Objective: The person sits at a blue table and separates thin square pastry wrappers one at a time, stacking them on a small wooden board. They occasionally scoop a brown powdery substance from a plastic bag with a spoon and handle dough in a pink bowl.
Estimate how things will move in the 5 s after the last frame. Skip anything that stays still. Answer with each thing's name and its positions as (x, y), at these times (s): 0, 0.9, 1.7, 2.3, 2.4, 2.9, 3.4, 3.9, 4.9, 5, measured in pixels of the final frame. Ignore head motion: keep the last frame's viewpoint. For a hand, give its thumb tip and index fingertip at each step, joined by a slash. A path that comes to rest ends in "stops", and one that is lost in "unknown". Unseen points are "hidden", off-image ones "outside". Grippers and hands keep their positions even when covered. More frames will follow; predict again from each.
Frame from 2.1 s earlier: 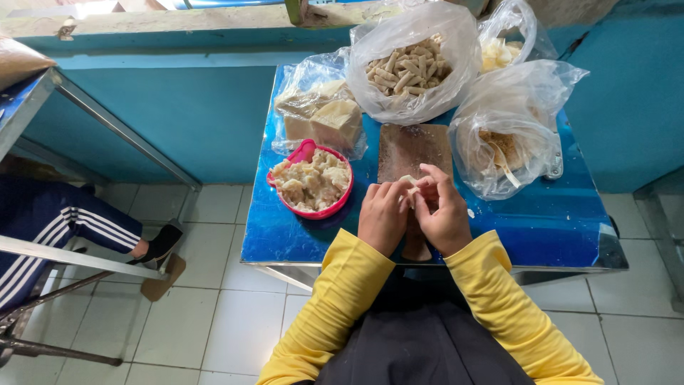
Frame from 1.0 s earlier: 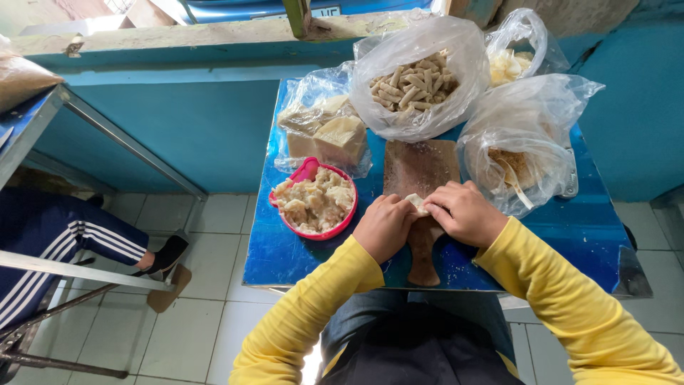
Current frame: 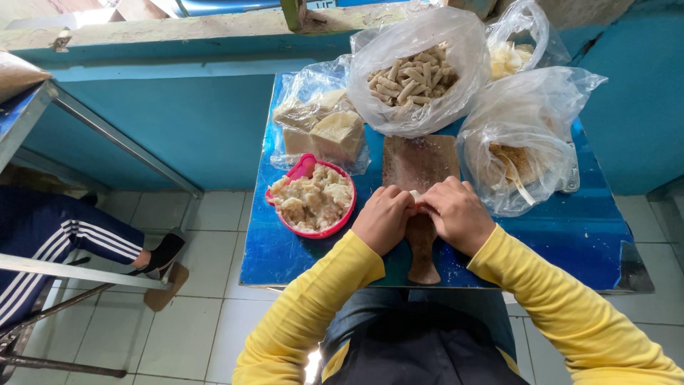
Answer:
left hand: (410, 211)/(411, 209) (403, 211)/(409, 206) (405, 207)/(407, 201) (400, 204)/(410, 188) (397, 203)/(407, 177) (408, 201)/(416, 178) (411, 192)/(412, 179) (402, 174)/(405, 170) (317, 162)/(309, 146) (314, 162)/(309, 146)
right hand: (425, 210)/(421, 206) (423, 205)/(424, 204) (422, 202)/(419, 199) (427, 203)/(415, 192) (427, 201)/(416, 189) (430, 186)/(425, 171) (426, 193)/(424, 175) (434, 182)/(436, 163) (416, 206)/(418, 193) (415, 205)/(417, 192)

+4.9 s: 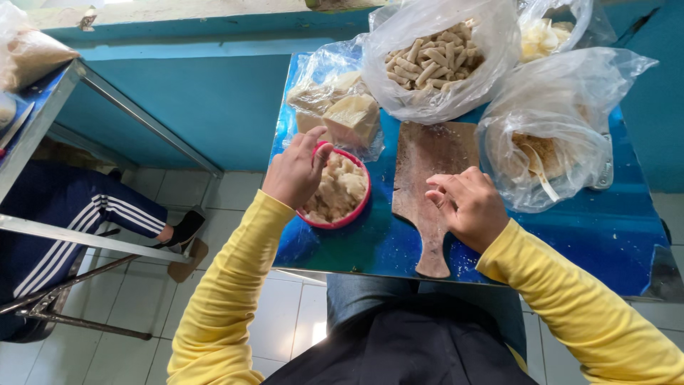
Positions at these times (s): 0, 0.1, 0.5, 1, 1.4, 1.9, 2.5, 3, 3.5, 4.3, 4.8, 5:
clear plastic bag of pastry wrappers: (335, 105) (335, 105) (334, 105) (335, 94) (337, 97) (334, 95) (334, 95) (333, 87) stops
stack of pastry wrappers: hidden hidden hidden hidden hidden hidden hidden (317, 107) (442, 156) (451, 180) (436, 180) (440, 176)
left hand: (328, 147)/(321, 131) (324, 148)/(320, 131) (309, 142)/(312, 140) (305, 103)/(300, 94) (293, 114)/(299, 117) (305, 141)/(288, 108) (293, 128)/(280, 105) (297, 147)/(276, 116) (346, 248)/(360, 182) (410, 201)/(429, 202) (433, 194)/(438, 190) (436, 186)/(439, 184)
right hand: (429, 197)/(431, 183) (428, 196)/(430, 183) (395, 159)/(389, 146) (318, 132)/(318, 134) (317, 134)/(318, 133) (303, 131)/(300, 125) (301, 131)/(301, 129) (318, 116)/(324, 101) (440, 159)/(447, 142) (451, 183)/(451, 168) (446, 173)/(440, 164) (450, 169)/(447, 155)

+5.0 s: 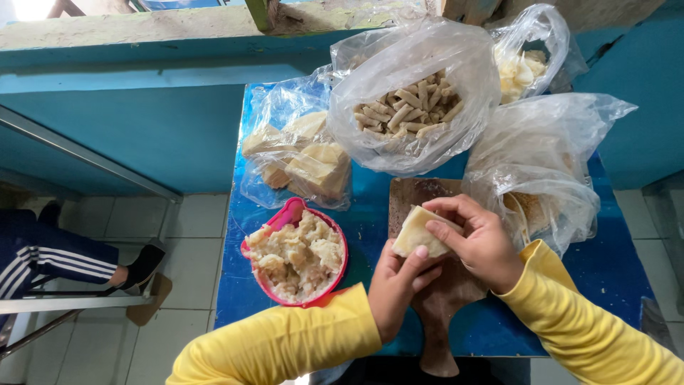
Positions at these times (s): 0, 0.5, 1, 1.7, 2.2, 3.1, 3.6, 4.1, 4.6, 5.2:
stack of pastry wrappers: (422, 234) (413, 246) (410, 240) (382, 230) (402, 237) (410, 240) (412, 242) (412, 243) (405, 239) (393, 245)
thin pastry wrapper: hidden hidden hidden hidden hidden hidden hidden hidden (455, 211) (433, 224)
left hand: (418, 249)/(420, 240) (406, 256)/(403, 231) (389, 240)/(402, 224) (379, 247)/(365, 213) (390, 256)/(384, 219) (407, 265)/(399, 221) (409, 265)/(402, 224) (410, 278)/(401, 225) (398, 257)/(388, 219) (384, 263)/(377, 224)
right hand: (432, 227)/(427, 209) (430, 244)/(435, 224) (425, 253)/(421, 245) (433, 239)/(427, 225) (429, 251)/(428, 233) (418, 266)/(418, 251) (422, 260)/(419, 250) (421, 264)/(420, 254) (478, 207)/(474, 199) (428, 251)/(428, 239)

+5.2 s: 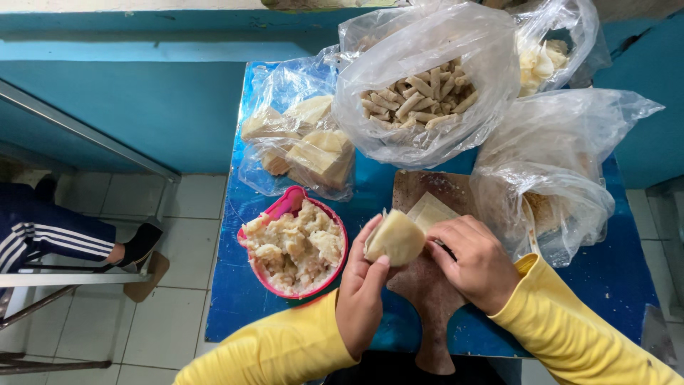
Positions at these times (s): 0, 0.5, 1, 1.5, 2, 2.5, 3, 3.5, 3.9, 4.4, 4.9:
stack of pastry wrappers: (394, 238) (441, 299) (435, 294) (435, 294) (435, 294) (435, 294) (443, 298) (436, 294) (445, 326) (449, 311) (446, 313)
thin pastry wrapper: hidden hidden hidden hidden hidden hidden hidden (432, 246) (419, 254) (423, 242) (425, 241)
left hand: (384, 258)/(379, 217) (421, 301)/(437, 263) (286, 163)/(309, 135) (270, 178)/(279, 181) (290, 181)/(281, 169) (416, 286)/(404, 272) (425, 286)/(424, 270) (424, 294)/(417, 242) (430, 328)/(442, 312) (437, 307)/(450, 296) (435, 307)/(447, 299)
right hand: (430, 247)/(430, 234) (471, 215)/(468, 198) (471, 215)/(470, 195) (441, 245)/(429, 225) (440, 235)/(441, 230) (435, 243)/(444, 236) (441, 268)/(436, 254) (449, 244)/(443, 235) (431, 245)/(421, 217) (439, 232)/(436, 204) (434, 217)/(433, 200)

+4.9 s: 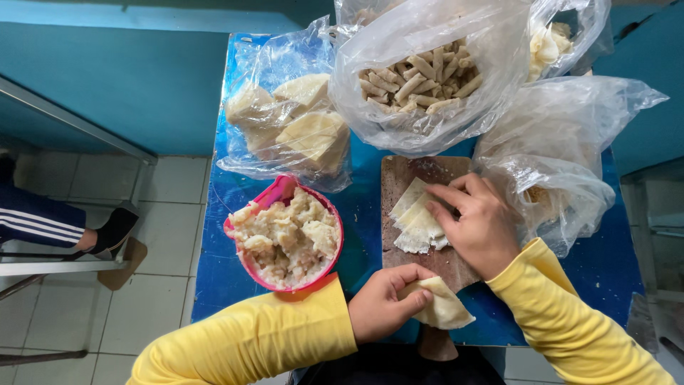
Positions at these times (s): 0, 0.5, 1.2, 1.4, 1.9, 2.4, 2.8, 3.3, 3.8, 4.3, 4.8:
stack of pastry wrappers: (440, 303) (442, 303) (439, 306) (439, 305) (441, 303) (440, 301) (440, 301) (440, 298) (433, 285) (415, 257) (422, 263)
left hand: (429, 297)/(441, 289) (431, 296)/(444, 286) (429, 297)/(441, 289) (428, 298)/(440, 290) (428, 297)/(439, 288) (426, 294)/(437, 287) (427, 293)/(438, 286) (427, 291)/(438, 284) (423, 278)/(431, 269) (397, 269)/(419, 231) (416, 272)/(422, 230)
right hand: (430, 206)/(430, 188) (430, 202)/(435, 192) (423, 190)/(427, 185) (426, 190)/(425, 180) (429, 214)/(426, 203) (454, 219)/(458, 212) (448, 213)/(455, 207) (441, 213)/(444, 202) (449, 224)/(451, 212) (427, 283)/(427, 267) (441, 274)/(435, 265)

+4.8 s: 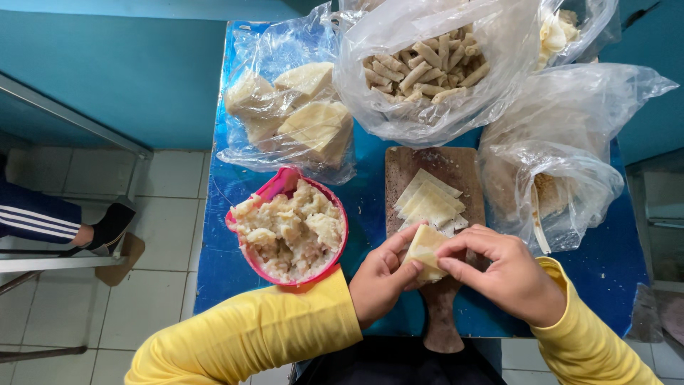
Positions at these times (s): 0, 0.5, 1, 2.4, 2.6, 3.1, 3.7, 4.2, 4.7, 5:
stack of pastry wrappers: (426, 253) (428, 253) (447, 292) (451, 350) (447, 365) (456, 302) (441, 257) (454, 339) (453, 357) (455, 357)
thin pastry wrapper: hidden hidden (495, 193) (431, 224) stops
thin pastry wrapper: hidden hidden hidden (452, 273) (432, 247) (425, 247) stops
thin pastry wrapper: hidden hidden hidden hidden hidden hidden hidden (453, 231) (444, 241) (446, 239)
left hand: (421, 263)/(426, 221) (417, 269)/(424, 225) (427, 302)/(455, 273) (446, 327)/(472, 323) (449, 346)/(475, 342) (427, 284)/(459, 266) (429, 282)/(441, 229) (423, 343)/(471, 305) (419, 357)/(478, 335) (421, 355)/(479, 334)
right hand: (446, 265)/(440, 256) (449, 270)/(445, 264) (526, 199)/(528, 188) (456, 264)/(455, 252) (446, 241)/(446, 229) (472, 233)/(480, 221) (457, 280)/(457, 271) (475, 253)/(473, 243) (450, 266)/(450, 255) (452, 263)/(451, 252)

